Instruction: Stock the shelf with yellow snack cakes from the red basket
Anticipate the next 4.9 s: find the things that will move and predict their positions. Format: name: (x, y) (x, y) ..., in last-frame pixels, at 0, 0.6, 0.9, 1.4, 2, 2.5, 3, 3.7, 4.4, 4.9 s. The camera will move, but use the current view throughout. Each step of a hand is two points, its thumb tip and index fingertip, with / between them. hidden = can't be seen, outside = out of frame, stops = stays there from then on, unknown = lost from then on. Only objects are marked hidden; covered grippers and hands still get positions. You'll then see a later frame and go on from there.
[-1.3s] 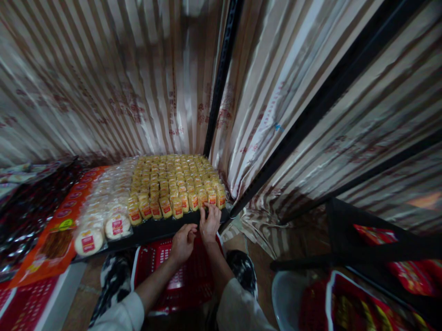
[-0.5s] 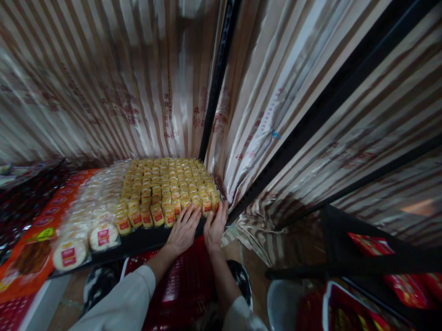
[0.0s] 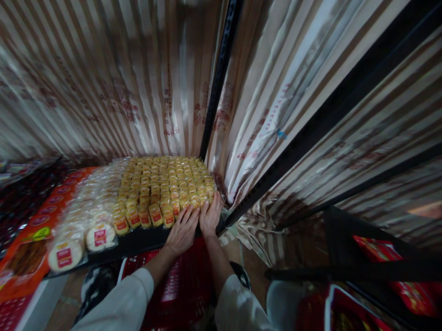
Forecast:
left hand: (193, 229)/(201, 214) (195, 230)/(201, 214) (194, 230)/(202, 215) (196, 231)/(201, 217) (166, 246)/(175, 228) (166, 236)/(173, 221) (164, 234)/(172, 220) (164, 234)/(172, 221) (164, 234)/(169, 220) (155, 230)/(161, 216)
right hand: (209, 203)/(215, 192) (203, 203)/(213, 192) (203, 204)/(216, 193) (208, 204)/(219, 194) (206, 204)/(216, 194) (207, 205)/(216, 195) (197, 209)/(201, 196) (182, 226)/(177, 209) (180, 226)/(171, 213) (180, 225)/(170, 214)

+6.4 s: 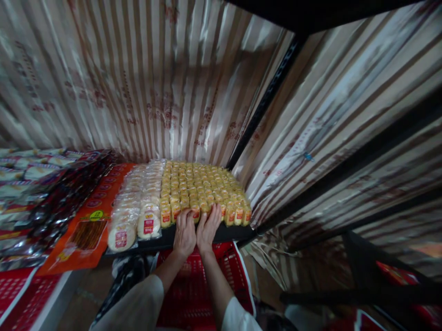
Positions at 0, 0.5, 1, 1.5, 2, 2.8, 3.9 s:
left hand: (191, 222)/(195, 212) (190, 192)/(191, 181) (197, 191)/(193, 182) (198, 193)/(194, 183) (206, 189)/(204, 180) (209, 188)/(208, 180) (201, 190)/(202, 182)
right hand: (206, 215)/(215, 204) (193, 212)/(210, 202) (194, 212)/(211, 202) (196, 212)/(213, 203) (199, 212)/(219, 207) (210, 215)/(229, 210) (224, 213)/(238, 209)

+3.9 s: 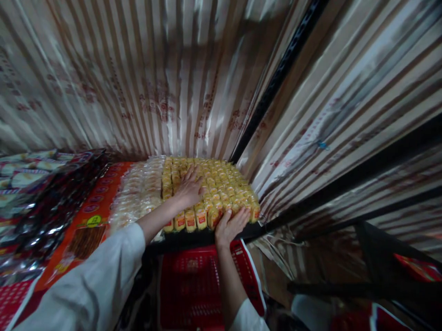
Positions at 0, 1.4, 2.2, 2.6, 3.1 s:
round white rice cracker pack with red label: (121, 242) (121, 242) (123, 233) (131, 230) (134, 227)
left hand: (204, 189)/(205, 179) (178, 246)/(183, 225) (94, 224)/(106, 214) (111, 202)/(117, 194) (119, 195)/(123, 189)
right hand: (230, 212)/(245, 207) (165, 180)/(170, 170) (100, 241)/(99, 220) (113, 236)/(112, 219) (117, 234)/(118, 218)

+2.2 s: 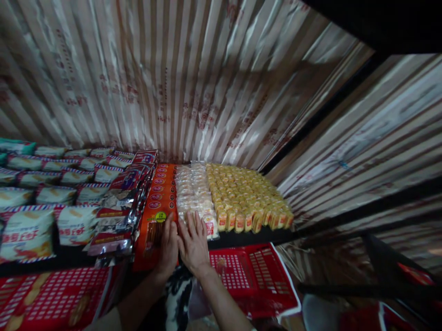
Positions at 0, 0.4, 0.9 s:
left hand: (171, 223)/(173, 214) (177, 203)/(175, 196) (182, 198)/(178, 191)
right hand: (179, 238)/(178, 220) (185, 234)/(184, 219) (188, 233)/(187, 219)

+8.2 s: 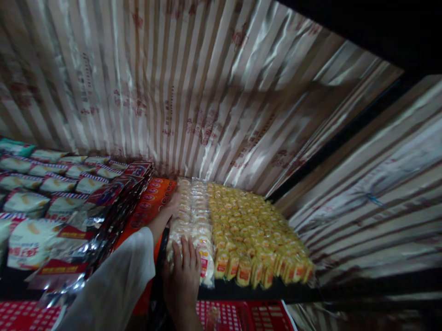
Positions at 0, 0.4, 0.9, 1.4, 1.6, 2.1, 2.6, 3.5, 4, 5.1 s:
round white rice cracker pack with red label: (181, 255) (179, 262) (178, 258) (177, 266) (177, 266) (176, 259) (177, 257) (177, 258) (179, 264) (178, 263)
right hand: (172, 260)/(173, 244) (167, 262)/(173, 244) (174, 267)/(177, 244) (198, 291)/(198, 266) (200, 298)/(197, 271) (195, 298)/(197, 272) (195, 295)/(197, 271) (219, 314)/(218, 285) (218, 302)/(220, 275) (187, 298)/(197, 271)

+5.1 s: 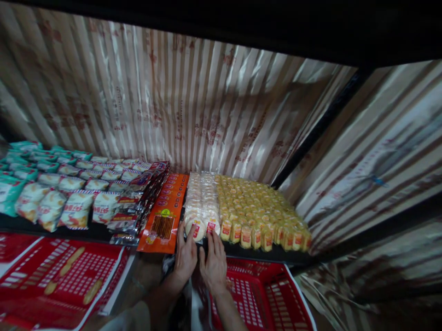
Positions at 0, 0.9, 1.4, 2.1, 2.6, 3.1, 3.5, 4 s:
left hand: (191, 241)/(195, 225) (168, 218)/(170, 206) (175, 217)/(175, 206) (175, 219)/(174, 212) (174, 219)/(174, 207) (171, 215)/(172, 206) stops
right hand: (202, 248)/(209, 232) (176, 203)/(178, 192) (168, 188)/(171, 181) (168, 186)/(172, 181) (167, 186)/(172, 181) (174, 219)/(175, 210) (183, 272)/(183, 260) (182, 281)/(181, 269)

